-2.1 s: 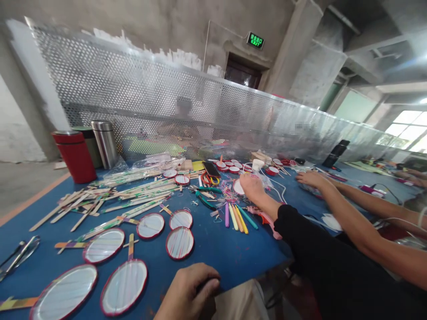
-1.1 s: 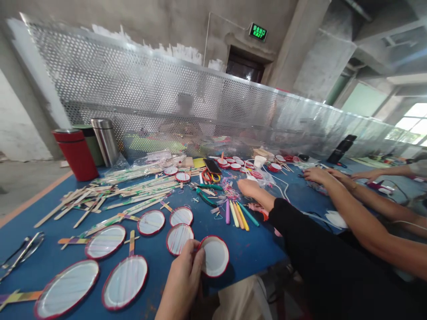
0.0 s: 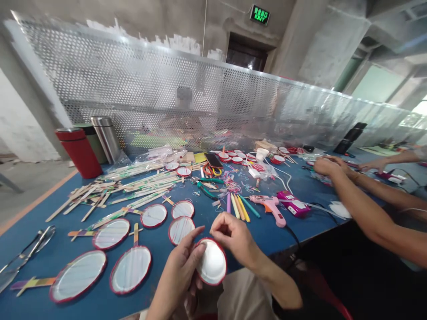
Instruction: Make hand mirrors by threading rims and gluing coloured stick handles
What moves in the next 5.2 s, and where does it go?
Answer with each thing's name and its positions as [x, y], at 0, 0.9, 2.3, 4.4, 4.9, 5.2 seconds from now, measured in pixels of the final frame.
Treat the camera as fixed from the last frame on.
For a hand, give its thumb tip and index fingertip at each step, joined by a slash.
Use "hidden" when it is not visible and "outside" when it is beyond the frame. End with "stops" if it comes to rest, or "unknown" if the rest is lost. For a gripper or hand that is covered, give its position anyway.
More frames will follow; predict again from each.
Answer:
round red-rimmed mirror disc: [211, 261] [170, 256] [208, 264] [204, 255] [200, 257] [204, 262]
small pale rubber band: hidden hidden [208, 230] [199, 259] hidden hidden
right hand: [212, 230]/[215, 232] [198, 254]/[197, 254] [212, 227]/[213, 235] unknown

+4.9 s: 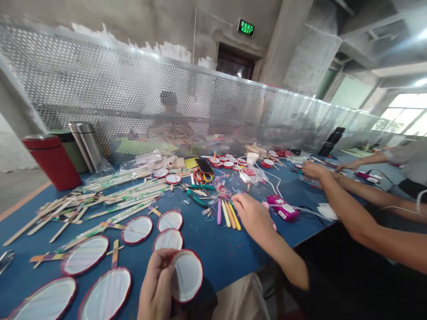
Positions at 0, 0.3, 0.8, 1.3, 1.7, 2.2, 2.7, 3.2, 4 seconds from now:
round red-rimmed mirror disc: [186, 276] [191, 281] [193, 284] [190, 292] [187, 289] [191, 283] [190, 283] [194, 285] [193, 290]
small purple rubber band: hidden hidden [220, 208] [191, 257] [187, 256] [191, 285] [190, 285] [195, 285] hidden
left hand: [175, 259]/[177, 254] [184, 252]/[183, 259] [191, 258]/[192, 259] [190, 257]/[188, 265] [186, 256]/[184, 266] [183, 256]/[184, 265] [180, 257]/[184, 261] [185, 260]/[189, 267] [188, 267]/[193, 267]

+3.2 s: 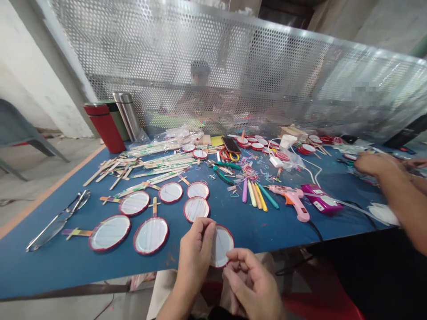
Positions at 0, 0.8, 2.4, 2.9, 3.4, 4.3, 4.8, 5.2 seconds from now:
right hand: [221, 263]/[223, 263] [226, 243]/[220, 252] [233, 217]/[228, 223] unknown

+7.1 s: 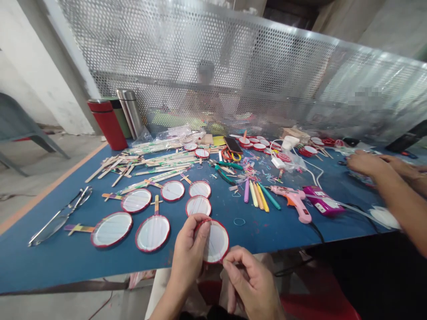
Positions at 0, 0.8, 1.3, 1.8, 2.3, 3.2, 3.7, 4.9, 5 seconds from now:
round red-rimmed mirror disc: [214, 241] [218, 246] [219, 247] [217, 249] [226, 224] [229, 217] [232, 219] [229, 215] [229, 215]
left hand: [208, 222]/[209, 223] [219, 235]/[222, 229] [219, 237]/[226, 229] [214, 231]/[217, 228] [225, 237]/[214, 220] [219, 230]/[218, 235] [219, 231]/[220, 236] stops
right hand: [224, 258]/[222, 273] [226, 232]/[223, 240] [227, 228]/[224, 234] [224, 234]/[218, 236] [236, 213]/[233, 214] [243, 212]/[240, 214] [245, 211]/[244, 215] [243, 210]/[241, 212] [244, 209]/[242, 212]

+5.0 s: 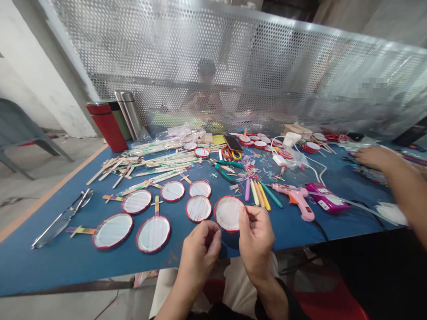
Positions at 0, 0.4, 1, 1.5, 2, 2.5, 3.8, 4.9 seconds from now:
round red-rimmed mirror disc: [229, 214] [231, 214] [219, 237] [218, 243] [220, 248] [220, 245] stops
left hand: [219, 232]/[220, 238] [221, 229]/[218, 237] [209, 223]/[213, 222] [209, 224]/[213, 226] [212, 227]/[217, 230] stops
right hand: [244, 208]/[242, 211] [245, 210]/[243, 212] [228, 225]/[224, 222] [220, 226]/[215, 226] [225, 225]/[224, 232] [230, 225]/[222, 227] [224, 224]/[220, 226] [222, 224]/[217, 227]

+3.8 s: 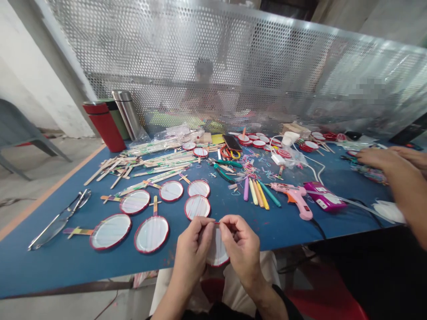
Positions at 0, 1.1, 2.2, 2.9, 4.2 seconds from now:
round red-rimmed mirror disc: [217, 244] [216, 245] [214, 233] [217, 237] [217, 247]
left hand: [211, 223]/[216, 227] [212, 224]/[217, 228] [216, 216]/[213, 216] [221, 223]/[219, 227] [219, 233]/[219, 218]
right hand: [222, 224]/[219, 226] [220, 223]/[216, 227] [257, 202]/[251, 199] [252, 163]/[253, 161] [224, 213]/[225, 217]

